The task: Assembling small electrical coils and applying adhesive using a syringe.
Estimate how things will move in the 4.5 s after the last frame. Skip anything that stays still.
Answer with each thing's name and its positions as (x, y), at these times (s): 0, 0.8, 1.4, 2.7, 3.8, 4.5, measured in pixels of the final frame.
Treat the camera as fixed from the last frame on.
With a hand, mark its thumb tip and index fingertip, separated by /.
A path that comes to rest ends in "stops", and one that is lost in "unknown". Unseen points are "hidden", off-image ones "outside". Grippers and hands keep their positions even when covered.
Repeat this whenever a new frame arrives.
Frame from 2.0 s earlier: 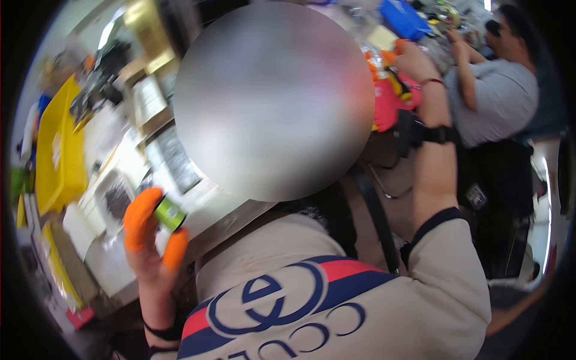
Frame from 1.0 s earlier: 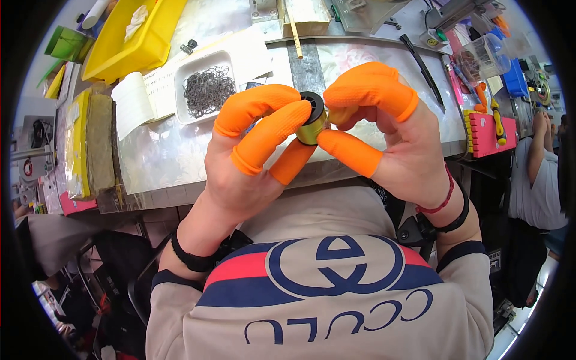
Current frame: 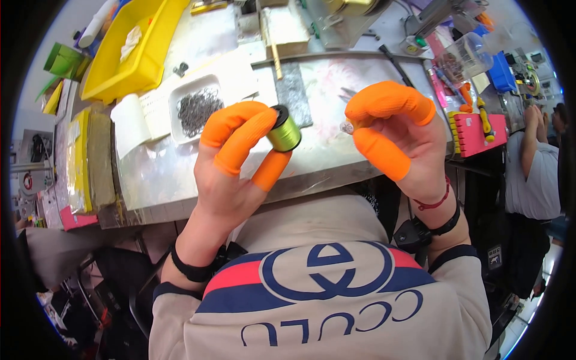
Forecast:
green wire spool: (283, 130) (274, 134) (234, 95) (290, 92) (300, 131) (289, 145)
left hand: (281, 152)/(280, 119) (275, 153)/(266, 120) (239, 122)/(216, 79) (282, 129)/(277, 67) (244, 165)/(236, 65) (289, 215)/(273, 83)

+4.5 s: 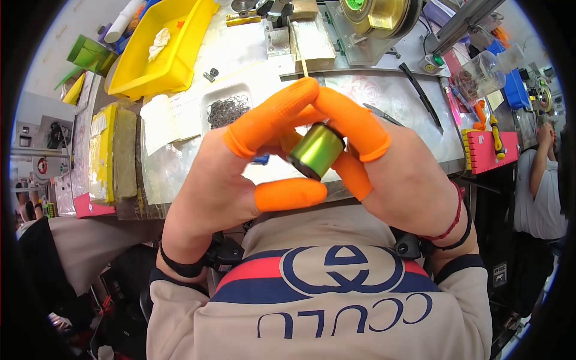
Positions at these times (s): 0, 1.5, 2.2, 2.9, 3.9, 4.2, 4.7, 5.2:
green wire spool: (317, 151) (398, 109) (380, 111) (378, 108) (422, 104) (410, 128) (393, 117) (394, 118)
notched metal disc: outside outside outside outside (380, 91) (375, 117) (371, 126) (369, 123)
left hand: (313, 212)/(307, 97) (190, 11)/outside outside outside (351, 120)/(378, 72) (358, 149)/(377, 97) (359, 151)/(380, 96) (358, 145)/(379, 96)
right hand: (341, 162)/(318, 110) (401, 132)/(395, 86) (383, 133)/(373, 95) (383, 128)/(369, 93) (428, 137)/(425, 72) (413, 155)/(408, 94) (400, 134)/(386, 86) (406, 130)/(384, 87)

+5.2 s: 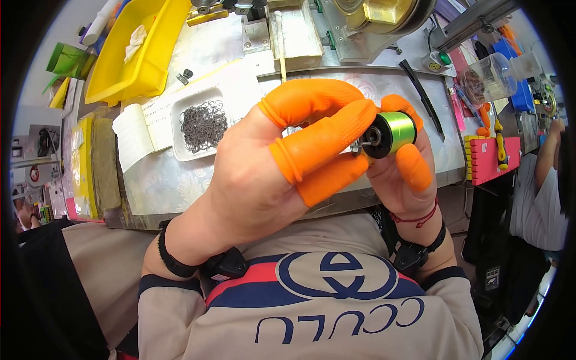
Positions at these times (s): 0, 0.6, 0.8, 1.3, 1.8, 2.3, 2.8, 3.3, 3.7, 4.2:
green wire spool: (390, 134) (392, 141) (394, 141) (397, 143) (393, 145) (392, 155) (407, 122) outside hidden hidden
notched metal disc: (358, 144) (356, 146) (359, 150) (361, 152) (359, 152) (402, 134) (446, 95) hidden hidden hidden
left hand: (343, 167)/(373, 114) (342, 164)/(364, 119) (345, 169)/(369, 122) (343, 171)/(367, 122) (345, 167)/(368, 122) (337, 184)/(348, 78) (362, 201)/(368, 105) (341, 10)/outside unknown
right hand: (404, 154)/(380, 93) (387, 180)/(394, 101) (384, 181)/(397, 103) (379, 186)/(404, 110) (397, 188)/(402, 112) (372, 226)/(453, 131) (381, 213)/(493, 94) unknown

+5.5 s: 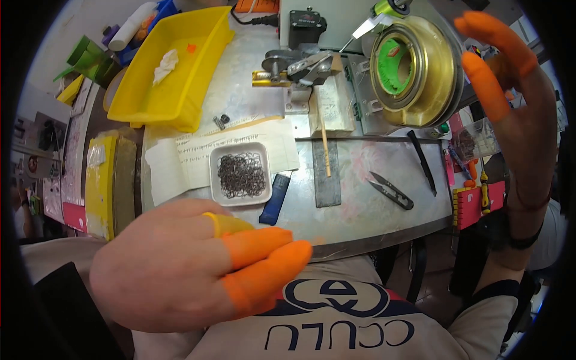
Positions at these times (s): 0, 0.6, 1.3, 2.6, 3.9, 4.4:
small black knurled nut: (219, 123) (219, 123) hidden (284, 63) hidden hidden
left hand: (258, 290)/(280, 248) (209, 124)/(226, 106) (212, 123)/(219, 113) (258, 31)/(281, 9) outside/(374, 15) outside
right hand: (467, 75)/(468, 41) (331, 227)/(316, 219) (333, 225)/(325, 213) (437, 13)/outside (389, 110)/(384, 74) (428, 11)/outside

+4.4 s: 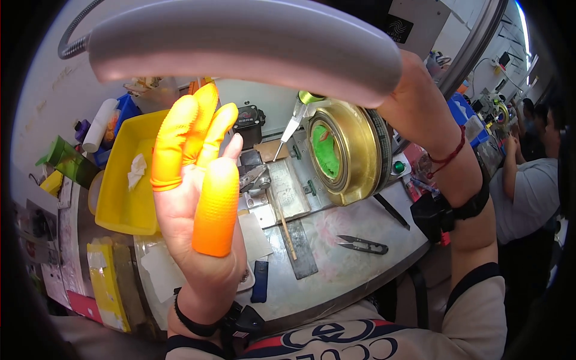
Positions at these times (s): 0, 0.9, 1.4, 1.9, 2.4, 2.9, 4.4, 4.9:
left hand: (205, 174)/(191, 100) (243, 162)/(212, 97) (270, 192)/(270, 145) (265, 206)/(264, 159) (267, 207)/(261, 162) (267, 205)/(265, 158) (267, 205)/(264, 159) unknown
right hand: (351, 81)/(341, 63) (339, 93)/(345, 66) (328, 87)/(348, 69) (322, 89)/(346, 68) (323, 98)/(343, 72) (324, 89)/(338, 62) stops

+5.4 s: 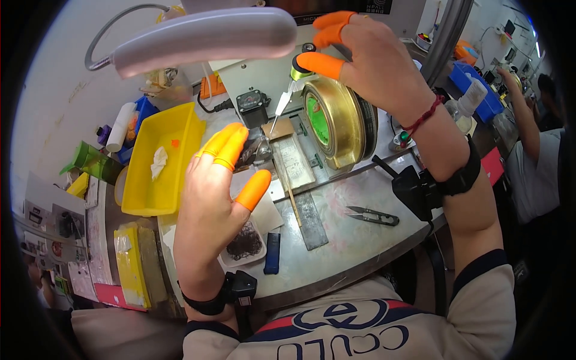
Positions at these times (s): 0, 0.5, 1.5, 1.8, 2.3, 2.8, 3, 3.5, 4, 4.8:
left hand: (262, 179)/(246, 134) (138, 158)/(120, 120) (297, 240)/(289, 236) (289, 312)/(282, 304) (188, 232)/(184, 165) (150, 132)/(153, 129) (138, 151)/(140, 141) (146, 214)/(151, 195) (162, 297)/(143, 270) (332, 308)/(346, 278)
right hand: (321, 58)/(325, 32) (271, 314)/(249, 278) outside/(186, 342) (197, 311)/(204, 298) (213, 311)/(208, 288) (190, 311)/(160, 294) (179, 291)/(159, 281) (176, 250)/(165, 233) (171, 220)/(162, 202) (189, 228)/(175, 169)

